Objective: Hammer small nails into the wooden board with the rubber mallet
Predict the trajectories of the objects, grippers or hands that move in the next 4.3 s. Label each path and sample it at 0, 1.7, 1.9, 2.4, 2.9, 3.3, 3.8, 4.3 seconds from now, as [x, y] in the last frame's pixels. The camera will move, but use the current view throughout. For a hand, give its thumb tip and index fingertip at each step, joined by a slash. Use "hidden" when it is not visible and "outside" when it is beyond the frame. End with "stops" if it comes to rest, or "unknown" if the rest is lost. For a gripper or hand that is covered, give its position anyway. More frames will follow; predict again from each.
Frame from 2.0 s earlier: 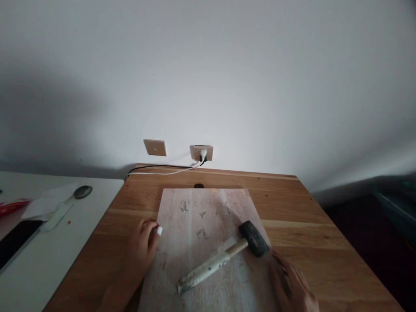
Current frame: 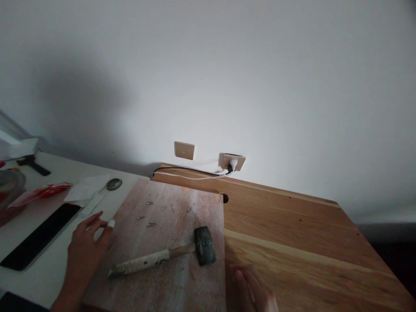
rubber mallet with pale handle: [181, 251] [181, 251] [272, 285] [327, 305] [318, 305] [312, 304] [319, 291] [314, 277]
pale wooden board: [168, 243] [229, 259] stops
left hand: [109, 224]/[108, 226] [212, 234]/[218, 236] [224, 228]/[231, 231] [253, 222]/[256, 227] [265, 226]/[272, 230] [267, 225]/[274, 230] [267, 226]/[279, 232] [268, 227]/[279, 225]
right hand: [239, 272]/[229, 270] [270, 307]/[259, 282] [254, 285]/[241, 279] outside/[320, 296] outside/[308, 305] outside/[303, 307] outside/[307, 300] [313, 303]/[309, 287]

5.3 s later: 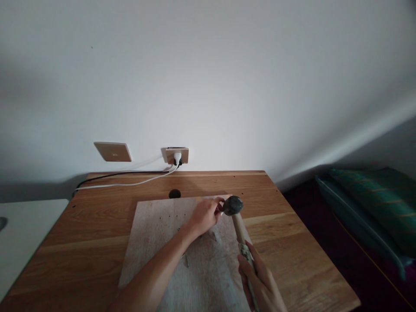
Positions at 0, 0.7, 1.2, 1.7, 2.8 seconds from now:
rubber mallet with pale handle: [240, 231] [238, 233] [239, 233] [239, 233] [248, 241]
left hand: [218, 213]/[227, 203] [217, 212]/[228, 203] [218, 213]/[227, 203] [218, 213]/[227, 205] [207, 209]/[216, 210]
right hand: [239, 250]/[238, 242] [237, 253]/[238, 244] [238, 252]/[239, 244] [237, 252]/[237, 244] [249, 261]/[244, 251]

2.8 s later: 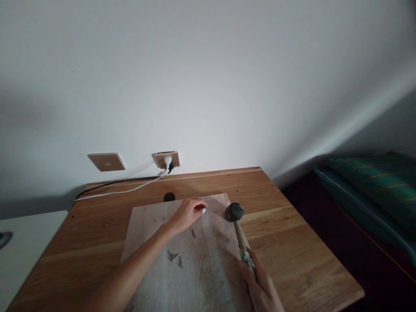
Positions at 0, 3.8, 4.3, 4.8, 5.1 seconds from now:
rubber mallet with pale handle: [241, 238] hidden hidden [225, 243] [226, 242]
left hand: [200, 210]/[208, 210] [192, 213]/[200, 212] [192, 214]/[198, 214] [191, 214]/[199, 208] [192, 214]/[199, 208]

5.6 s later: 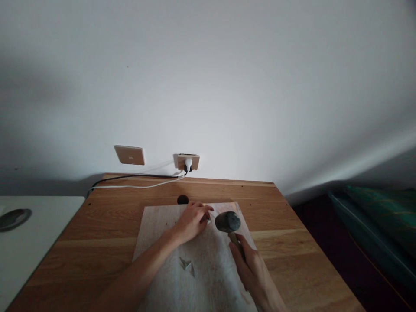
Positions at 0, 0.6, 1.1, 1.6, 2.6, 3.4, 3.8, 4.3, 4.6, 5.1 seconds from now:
rubber mallet with pale handle: [238, 247] [228, 242] [229, 246] [229, 258] [230, 258] [224, 242] [218, 240] [218, 239] [217, 240] [224, 255]
small metal nail: hidden hidden hidden [189, 238] [199, 220] [199, 219] [198, 218] [198, 217] stops
left hand: [203, 221]/[214, 213] [203, 219]/[213, 210] [202, 221]/[214, 211] [181, 240]/[188, 237] [192, 220]/[202, 221] [195, 222]/[205, 213] [194, 222]/[206, 211] [193, 222]/[205, 209] [194, 222]/[205, 210] [185, 249]/[193, 240]
right hand: [231, 241]/[225, 239] [222, 237]/[216, 237] [225, 243]/[219, 239] [227, 255]/[219, 248] [226, 254]/[219, 250] [219, 240]/[214, 235] [214, 238]/[208, 233] [213, 237]/[208, 231] [213, 237]/[207, 233] [223, 254]/[218, 246]

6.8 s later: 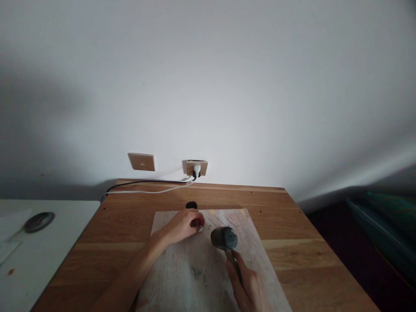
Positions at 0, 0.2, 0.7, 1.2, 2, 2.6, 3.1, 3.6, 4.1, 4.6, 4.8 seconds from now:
rubber mallet with pale handle: [233, 261] [225, 249] [220, 245] [219, 247] [218, 248] [228, 260] [227, 261] [228, 261] [227, 262] [211, 246] [210, 245]
small metal nail: hidden hidden hidden hidden hidden hidden [192, 236] [193, 227] [193, 229] [191, 226] [191, 227]
left hand: [193, 228]/[201, 228] [193, 228]/[202, 227] [194, 231]/[207, 220] [193, 229]/[206, 218] [192, 227]/[206, 219] [188, 261]/[196, 257] [189, 239]/[196, 241] [189, 226]/[194, 229] [188, 229]/[195, 229] [187, 231]/[198, 218] [187, 229]/[198, 216]
right hand: [230, 257]/[224, 251] [223, 246]/[216, 241] [216, 243]/[209, 236] [216, 246]/[208, 238] [215, 247]/[208, 241] [225, 259]/[219, 249] [225, 258]/[218, 250] [224, 256]/[217, 252] [224, 258]/[217, 252] [207, 245]/[200, 239] [206, 243]/[200, 239]

